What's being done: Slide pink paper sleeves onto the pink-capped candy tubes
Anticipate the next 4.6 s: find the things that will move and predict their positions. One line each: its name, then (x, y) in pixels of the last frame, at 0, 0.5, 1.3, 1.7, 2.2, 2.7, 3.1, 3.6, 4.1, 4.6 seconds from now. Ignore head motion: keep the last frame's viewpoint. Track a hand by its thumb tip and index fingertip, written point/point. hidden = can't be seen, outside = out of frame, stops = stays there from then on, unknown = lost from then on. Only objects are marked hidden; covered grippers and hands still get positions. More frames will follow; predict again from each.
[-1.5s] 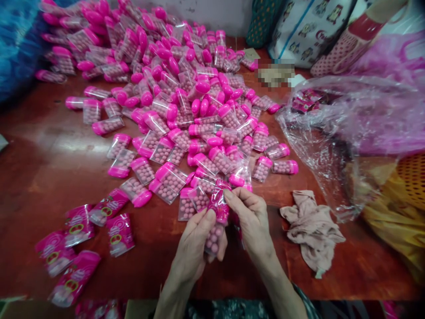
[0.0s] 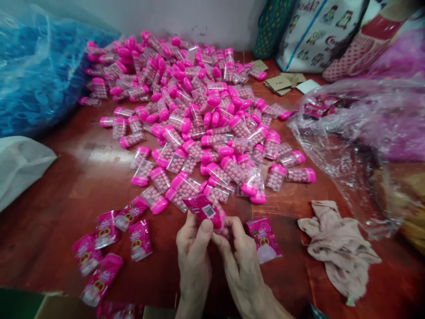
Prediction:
pink-capped candy tube: (220, 226) (229, 233) (223, 237) (223, 238) (217, 233) (218, 233) (219, 233) (216, 223) (217, 221) (214, 215)
pink printed sleeve: (203, 211) (212, 216) (207, 208) (210, 211) (204, 208) (206, 210) (206, 205) (212, 202) (212, 210) (212, 207)
left hand: (209, 217)/(213, 211) (226, 226)/(232, 217) (216, 225)/(221, 220) (224, 227)/(230, 231) (212, 220)/(223, 214) (200, 222)/(221, 216) (210, 217)/(217, 217) (214, 212)/(220, 212) (211, 217)/(224, 216) (209, 209)/(226, 207)
right hand: (216, 233)/(213, 227) (226, 246)/(223, 219) (217, 259)/(217, 230) (216, 249)/(206, 228) (213, 249)/(210, 230) unknown

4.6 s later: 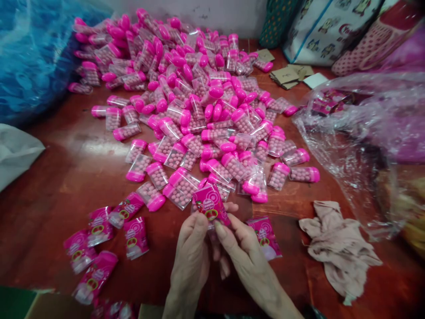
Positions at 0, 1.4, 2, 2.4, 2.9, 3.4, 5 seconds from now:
pink-capped candy tube: (214, 215) (207, 241) (128, 263) hidden hidden hidden hidden
pink printed sleeve: (211, 206) (204, 238) (126, 262) hidden hidden hidden hidden
sleeved pink candy tube: (80, 251) (80, 251) (80, 251) (69, 248) (69, 259) stops
bunch of sleeved pink candy tubes: (114, 233) (114, 233) (114, 233) (119, 238) outside hidden hidden
left hand: (208, 209)/(226, 206) (212, 249)/(224, 235) (130, 265)/(118, 238) (109, 219)/(114, 203) outside/(2, 315) unknown
right hand: (215, 228)/(208, 230) (209, 261)/(199, 270) (160, 279)/(157, 287) (111, 251)/(123, 219) outside (138, 292)/(139, 297) (229, 182)/(232, 202)

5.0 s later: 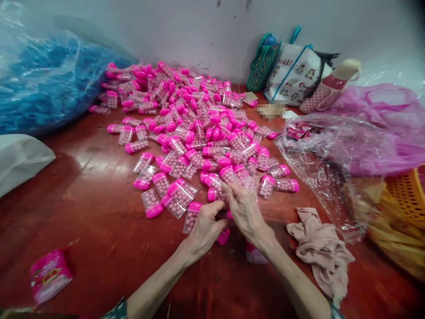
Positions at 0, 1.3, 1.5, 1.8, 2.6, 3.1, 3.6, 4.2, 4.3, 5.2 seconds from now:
pink-capped candy tube: hidden (230, 209) (229, 209) (224, 209) (223, 211) (227, 214) (238, 235) (233, 246) (232, 238) (202, 243)
left hand: (230, 221)/(235, 217) (232, 220)/(233, 216) (233, 219)/(234, 217) (231, 218)/(230, 218) (231, 216)/(230, 222) (234, 221)/(231, 227) (248, 249)/(246, 253) (243, 262)/(234, 268) (241, 252)/(232, 260) (204, 252)/(203, 227)
right hand: (228, 185)/(230, 203) (226, 212)/(224, 200) (226, 210)/(224, 205) (227, 206)/(227, 203) (233, 210)/(227, 203) (235, 213)/(229, 207) (238, 197)/(227, 209) (225, 209)/(213, 217) (226, 198)/(212, 207) (263, 246)/(272, 237)

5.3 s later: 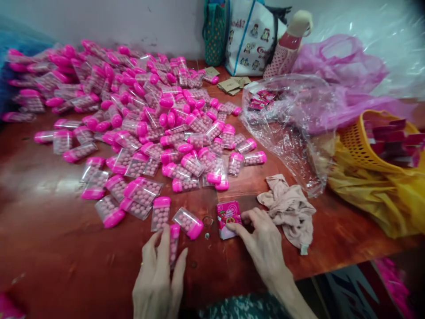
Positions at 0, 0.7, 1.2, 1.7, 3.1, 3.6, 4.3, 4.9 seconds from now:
pink printed sleeve: hidden (256, 207) (231, 215) (204, 213) (225, 207) (250, 212) (277, 212) (247, 217)
left hand: (181, 249)/(170, 225) (189, 249)/(169, 227) (226, 221)/(219, 204) (195, 202)/(196, 210) (219, 200)/(221, 195) (231, 202)/(231, 196) (228, 198)/(230, 199) (246, 216)/(249, 217)
right hand: (231, 223)/(240, 224) (249, 216)/(244, 215) (231, 222)/(230, 229) (236, 212)/(239, 199) (244, 214)/(248, 202) (260, 215)/(256, 226) (286, 216)/(285, 222) (256, 225)/(250, 233)

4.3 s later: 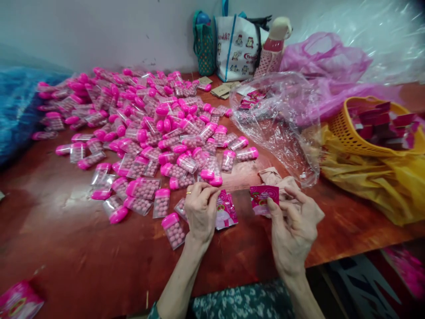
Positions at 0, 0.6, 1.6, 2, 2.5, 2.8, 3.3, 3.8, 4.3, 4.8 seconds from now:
pink-capped candy tube: (182, 209) (182, 209) (182, 209) (182, 209) (182, 209) (182, 209) (182, 209) (182, 209) (171, 227) (176, 226)
pink printed sleeve: (264, 200) (233, 204) (217, 205) (215, 205) (209, 214) (201, 227) (149, 231) (136, 239) (137, 241) (143, 239)
left hand: (219, 190)/(221, 192) (231, 203)/(234, 203) (218, 198)/(214, 203) (188, 201)/(196, 199) (198, 208)/(198, 220) (191, 210)/(193, 221) (139, 223)/(133, 223) (122, 233)/(118, 234) (122, 232)/(122, 235) (126, 230)/(125, 232)
right hand: (271, 202)/(272, 209) (242, 212)/(237, 219) (218, 215)/(221, 224) (232, 211)/(232, 230) (210, 222)/(216, 213) (214, 221)/(218, 247) (203, 223)/(198, 237) (175, 242)/(172, 247) (196, 249)/(177, 231) (209, 216)/(205, 212)

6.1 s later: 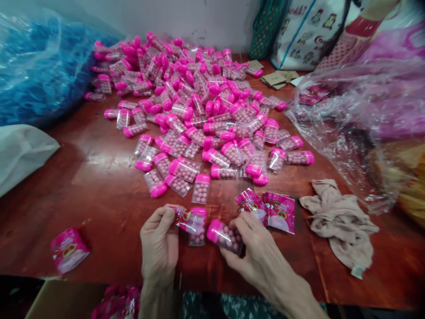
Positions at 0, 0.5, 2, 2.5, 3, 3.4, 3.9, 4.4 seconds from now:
pink-capped candy tube: (224, 237) (228, 228) (241, 221) (240, 217) (245, 215) (245, 216) (244, 213) (240, 212)
pink printed sleeve: (187, 220) (196, 216) (207, 198) (210, 194) (214, 189) (216, 190) (222, 192) (218, 191)
left hand: (174, 208)/(172, 210) (186, 206)/(184, 209) (215, 198)/(226, 197) (221, 200)/(224, 192) (225, 200)/(230, 197) (229, 201)/(231, 197) stops
right hand: (231, 244)/(230, 239) (225, 241)/(228, 226) (245, 234)/(252, 215) (241, 227)/(243, 209) (245, 226)/(248, 209) (244, 225)/(245, 207) (244, 224)/(248, 206) (238, 223)/(241, 205)

